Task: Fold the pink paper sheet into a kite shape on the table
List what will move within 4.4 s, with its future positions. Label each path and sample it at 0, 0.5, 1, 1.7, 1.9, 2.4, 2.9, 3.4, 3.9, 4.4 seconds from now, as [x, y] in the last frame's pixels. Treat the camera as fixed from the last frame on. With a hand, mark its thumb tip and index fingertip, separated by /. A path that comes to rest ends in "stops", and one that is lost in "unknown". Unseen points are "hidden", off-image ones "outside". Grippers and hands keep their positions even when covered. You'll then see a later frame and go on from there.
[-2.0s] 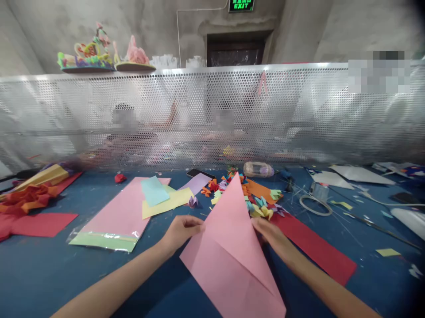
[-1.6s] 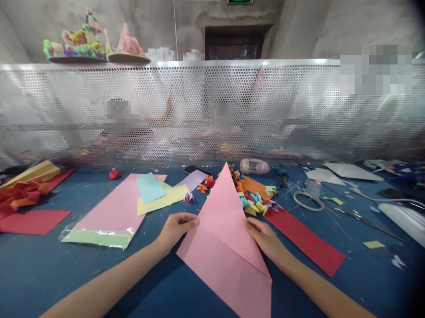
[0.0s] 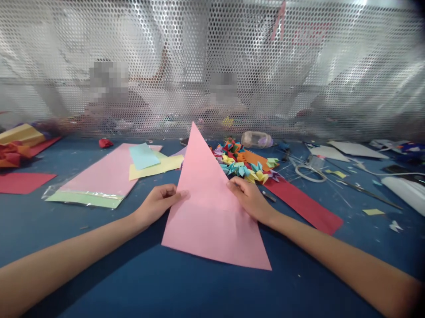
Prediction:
pink paper sheet: [209, 208] [207, 203] [201, 192] [205, 191] [203, 189] [217, 176] [212, 185] [209, 216] [211, 222] [212, 219]
left hand: [188, 193]/[177, 202] [185, 189]/[179, 199] [181, 185]/[178, 193] [180, 183]/[173, 178] [179, 184]/[174, 174] [176, 169]/[179, 163] [189, 173]/[188, 174] [191, 195]/[190, 194] [185, 199]/[198, 201] [187, 199]/[200, 200]
right hand: [227, 182]/[231, 192] [229, 185]/[237, 196] [227, 192]/[238, 198] [235, 181]/[235, 175] [234, 186]/[233, 182] [250, 172]/[248, 168] [257, 170]/[257, 172] [240, 193]/[241, 192] [251, 197]/[243, 198] [253, 194]/[245, 195]

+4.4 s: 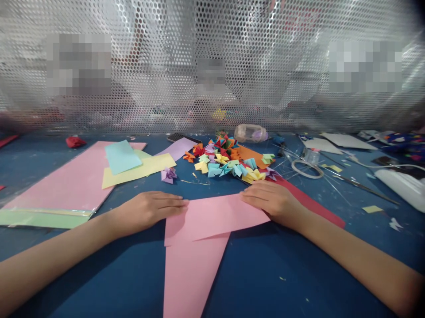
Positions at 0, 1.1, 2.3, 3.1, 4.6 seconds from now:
pink paper sheet: [203, 234] [202, 238] [201, 202] [199, 208] [203, 208]
left hand: [171, 212]/[188, 211] [171, 214]/[184, 210] [175, 220]/[188, 218] [188, 237]/[195, 230] [198, 234]/[201, 236]
right hand: [250, 200]/[240, 201] [238, 198]/[238, 196] [236, 208]/[232, 196] [221, 229]/[216, 226] [221, 228]/[216, 226]

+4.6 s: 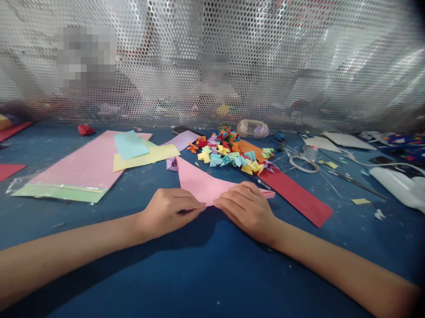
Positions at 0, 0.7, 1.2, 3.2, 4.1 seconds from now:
pink paper sheet: [206, 187] [212, 187] [213, 189] [167, 185] [164, 186]
left hand: [201, 208]/[203, 210] [207, 204]/[210, 207] [195, 200]/[195, 204] [206, 216]/[208, 218] [202, 216]/[206, 216]
right hand: [221, 204]/[216, 203] [221, 205]/[218, 203] [225, 204]/[222, 204] [231, 215]/[234, 213] [232, 214]/[234, 209]

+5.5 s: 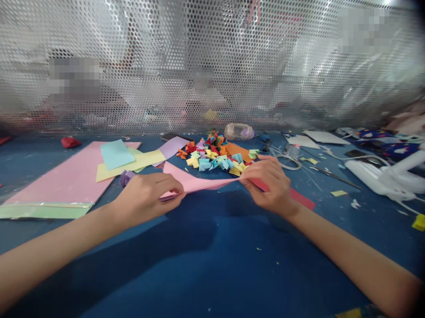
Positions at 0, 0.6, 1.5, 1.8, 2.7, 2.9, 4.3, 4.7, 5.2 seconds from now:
pink paper sheet: [189, 183] [200, 195] [205, 191] [201, 197] [184, 189] [188, 190] [212, 281] stops
left hand: [178, 192]/[180, 194] [191, 221]/[191, 223] [170, 202]/[161, 206] [195, 229]/[196, 219] [167, 203]/[170, 210] [172, 207]/[176, 212] [210, 212]/[202, 217] [209, 210]/[200, 217] [206, 209]/[198, 216]
right hand: [243, 178]/[244, 180] [211, 214]/[207, 212] [221, 207]/[217, 208] [215, 220]/[209, 220] [238, 175]/[235, 175] [228, 185]/[224, 170] [204, 217]/[202, 219] [205, 214]/[206, 219] [205, 212]/[203, 217]

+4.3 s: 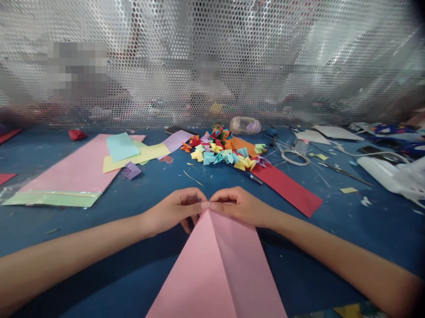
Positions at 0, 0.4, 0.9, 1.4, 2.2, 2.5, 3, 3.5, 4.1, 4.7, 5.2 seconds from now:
pink paper sheet: [216, 269] [215, 271] [213, 269] [213, 270] [216, 272] [216, 272] [216, 275] [216, 272] [193, 245] [187, 240] [189, 237]
left hand: [215, 204]/[207, 208] [214, 202]/[204, 209] [211, 201]/[203, 208] [212, 202]/[206, 209] [210, 205]/[206, 212] [209, 204]/[206, 211] [210, 205]/[206, 212] [209, 203]/[205, 209] [204, 170]/[200, 174] [201, 167]/[199, 172] [201, 167]/[196, 173]
right hand: [209, 209]/[207, 211] [209, 206]/[210, 211] [209, 204]/[208, 210] [210, 204]/[210, 210] [210, 205]/[211, 209] [210, 204]/[211, 207] [209, 205]/[211, 208] [208, 203]/[209, 205] [202, 172]/[204, 173] [202, 169]/[202, 172] [204, 169]/[206, 165]

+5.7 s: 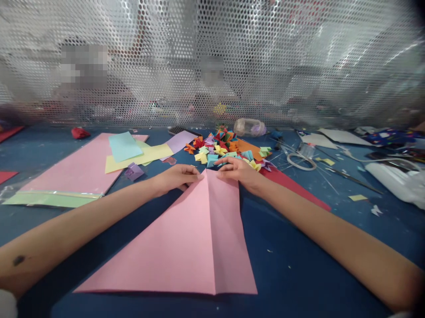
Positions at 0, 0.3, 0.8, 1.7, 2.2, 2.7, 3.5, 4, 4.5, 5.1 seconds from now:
pink paper sheet: [196, 238] [200, 229] [197, 226] [195, 228] [198, 224] [199, 227] [197, 217] [197, 215] [198, 217] [200, 219]
left hand: [208, 177]/[200, 181] [197, 180]/[203, 173] [199, 190]/[202, 174] [199, 190]/[202, 175] [201, 187]/[205, 175] [203, 209]/[205, 184] [202, 202]/[202, 180] [204, 209]/[203, 184] unknown
right hand: [216, 176]/[216, 166] [223, 174]/[217, 164] [209, 186]/[208, 171] [212, 187]/[210, 172] [219, 187]/[214, 171] [220, 197]/[217, 179] [219, 202]/[217, 183] [219, 199]/[218, 179] [222, 198]/[220, 180] [222, 203]/[221, 182]

